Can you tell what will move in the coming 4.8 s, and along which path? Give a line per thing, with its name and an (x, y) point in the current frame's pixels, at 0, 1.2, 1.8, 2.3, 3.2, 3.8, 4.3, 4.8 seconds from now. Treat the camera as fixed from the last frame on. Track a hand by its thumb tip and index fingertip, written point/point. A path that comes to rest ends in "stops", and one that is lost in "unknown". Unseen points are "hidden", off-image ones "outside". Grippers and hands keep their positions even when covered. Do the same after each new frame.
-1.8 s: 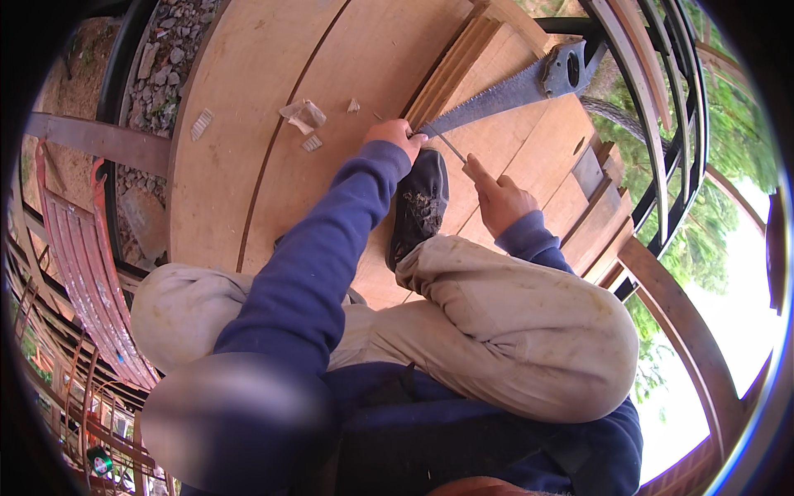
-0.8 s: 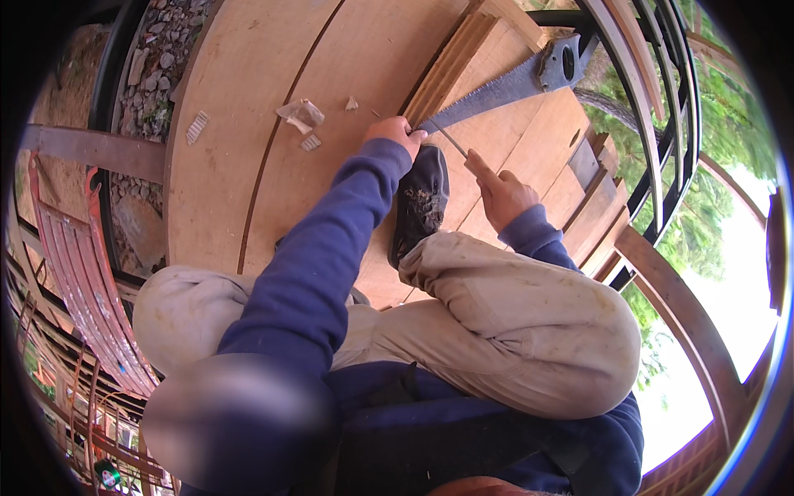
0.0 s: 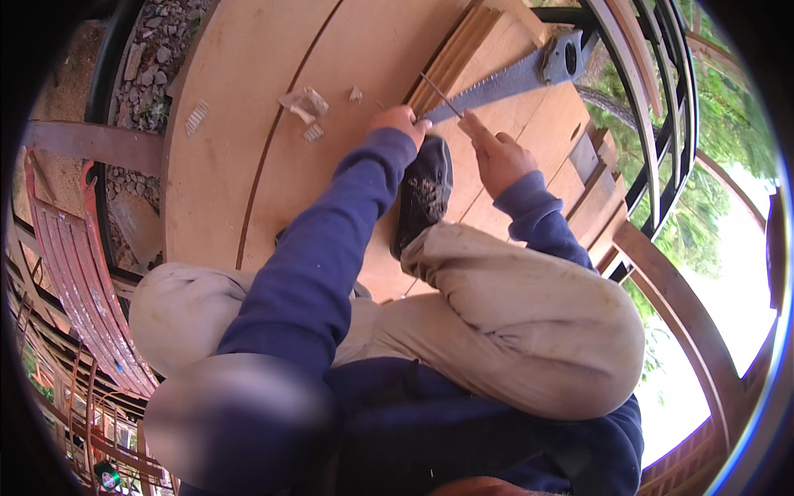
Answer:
metal file with wooden handle: (460, 117) (467, 143) (452, 137) (463, 138) (472, 157) (468, 153) (457, 111) (471, 153)
right hand: (476, 147)/(464, 116) (481, 166)/(475, 136) (471, 162)/(460, 132) (477, 162)/(469, 133) (489, 183)/(479, 153) (482, 177)/(472, 146) (470, 142)/(464, 111) (486, 175)/(475, 150)

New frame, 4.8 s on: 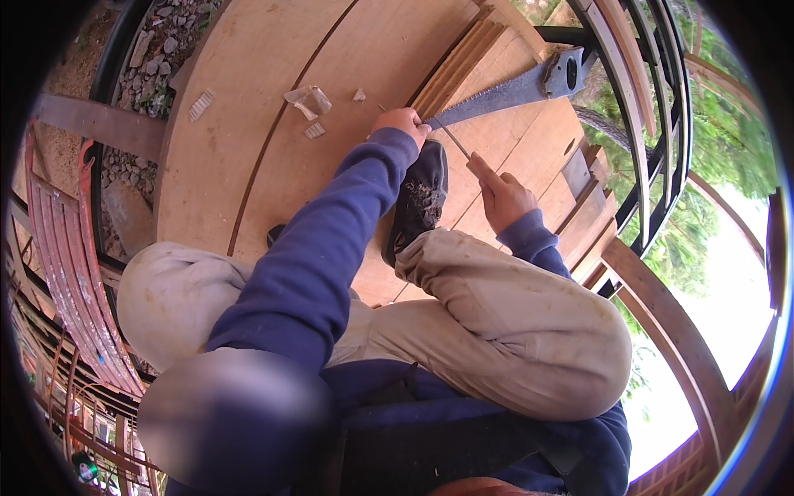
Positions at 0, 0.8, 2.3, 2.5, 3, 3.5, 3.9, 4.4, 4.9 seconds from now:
metal file with wooden handle: (470, 160) (463, 143) (453, 137) (446, 123) (463, 158) (467, 157) (461, 155) (468, 142) (464, 154)
right hand: (484, 183)/(474, 157) (476, 166)/(472, 137) (464, 159)/(457, 133) (460, 145)/(453, 119) (478, 181)/(470, 152) (480, 180)/(473, 151) (476, 178)/(468, 147) (480, 164)/(474, 134) (479, 180)/(469, 150)

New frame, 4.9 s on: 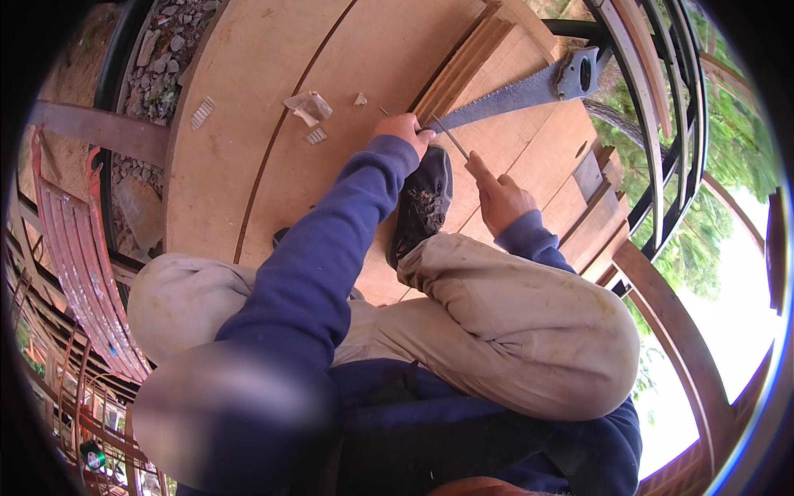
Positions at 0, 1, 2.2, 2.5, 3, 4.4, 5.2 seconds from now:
metal file with wooden handle: (468, 159) (471, 168) (465, 159) (445, 130) (471, 162) (441, 123) (447, 135)
right hand: (483, 185)/(473, 155) (483, 189)/(477, 158) (474, 184)/(471, 152) (458, 154)/(453, 125) (480, 183)/(479, 152) (452, 143)/(447, 115) (459, 158)/(454, 130)

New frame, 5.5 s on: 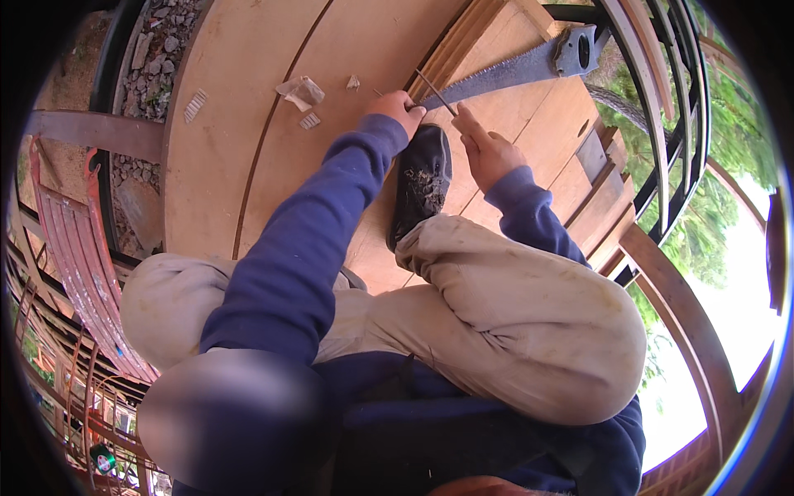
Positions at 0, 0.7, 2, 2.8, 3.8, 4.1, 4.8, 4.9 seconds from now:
metal file with wooden handle: (455, 115) (444, 116) (467, 138) (466, 139) (467, 143) (448, 114) (441, 117) (444, 107)
right hand: (465, 139)/(462, 106) (459, 138)/(452, 109) (475, 160)/(472, 129) (478, 163)/(473, 130) (478, 168)/(470, 136) (463, 137)/(456, 107) stops

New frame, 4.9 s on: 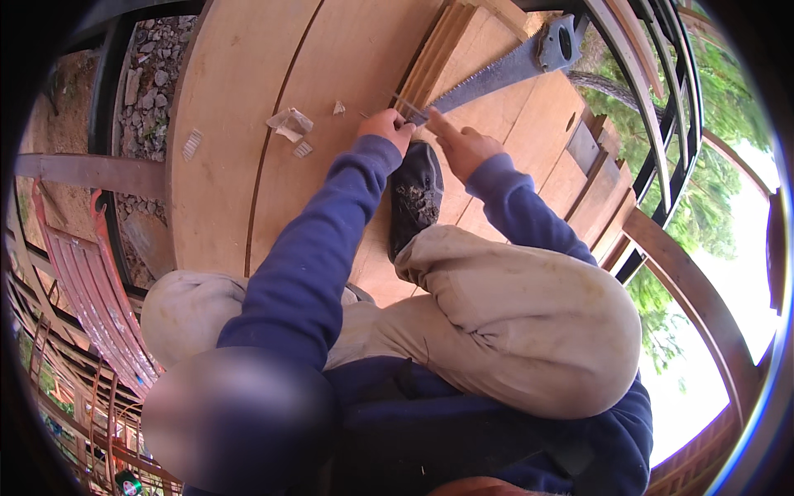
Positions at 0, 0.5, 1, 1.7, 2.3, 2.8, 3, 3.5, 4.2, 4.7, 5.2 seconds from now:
metal file with wooden handle: (428, 119) (452, 150) (450, 145) (449, 128) (439, 136) (454, 152) (444, 141) (455, 150) (451, 143) (454, 156) (452, 152)
right hand: (446, 145)/(436, 115) (463, 170)/(456, 142) (462, 163)/(457, 133) (460, 151)/(457, 120) (448, 158)/(443, 130) (465, 171)/(461, 142) (454, 160)/(450, 132) (468, 169)/(464, 140) (463, 161)/(459, 133) (466, 176)/(460, 148) (464, 171)/(460, 142)

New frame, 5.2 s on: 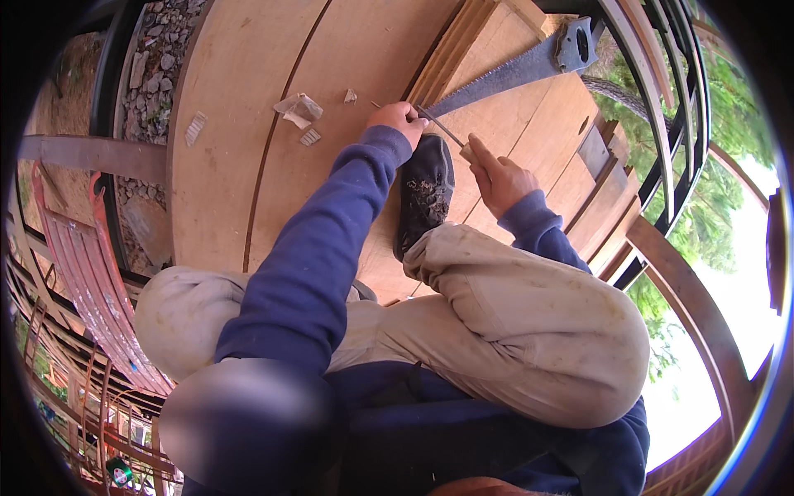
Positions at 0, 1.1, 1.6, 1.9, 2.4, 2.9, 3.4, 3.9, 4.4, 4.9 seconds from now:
hand saw with dark handle: (524, 68) (515, 78) (479, 70) (486, 71) (488, 75) (491, 73) (484, 82) (467, 61) (473, 60) (471, 67)
metal file with wooden handle: (464, 148) (559, 88) (521, 73) (484, 127) (465, 153) (522, 116) (534, 74) (509, 67) (480, 148) (466, 151)
left hand: (425, 119)/(411, 123) (410, 133)/(400, 141) (361, 131)/(354, 140) (380, 138)/(374, 146) (388, 145)/(382, 152) (391, 134)/(391, 127) (389, 153)/(388, 145) (383, 146)/(382, 139) (395, 151)/(393, 145) (391, 156)/(388, 152)
right hand: (476, 167)/(474, 137) (535, 87)/(528, 92) (497, 88)/(499, 92) (483, 155)/(497, 136) (474, 185)/(477, 155) (496, 138)/(497, 144) (497, 81)/(498, 83) (483, 91)/(489, 87) (480, 180)/(493, 156) (476, 183)/(480, 154)

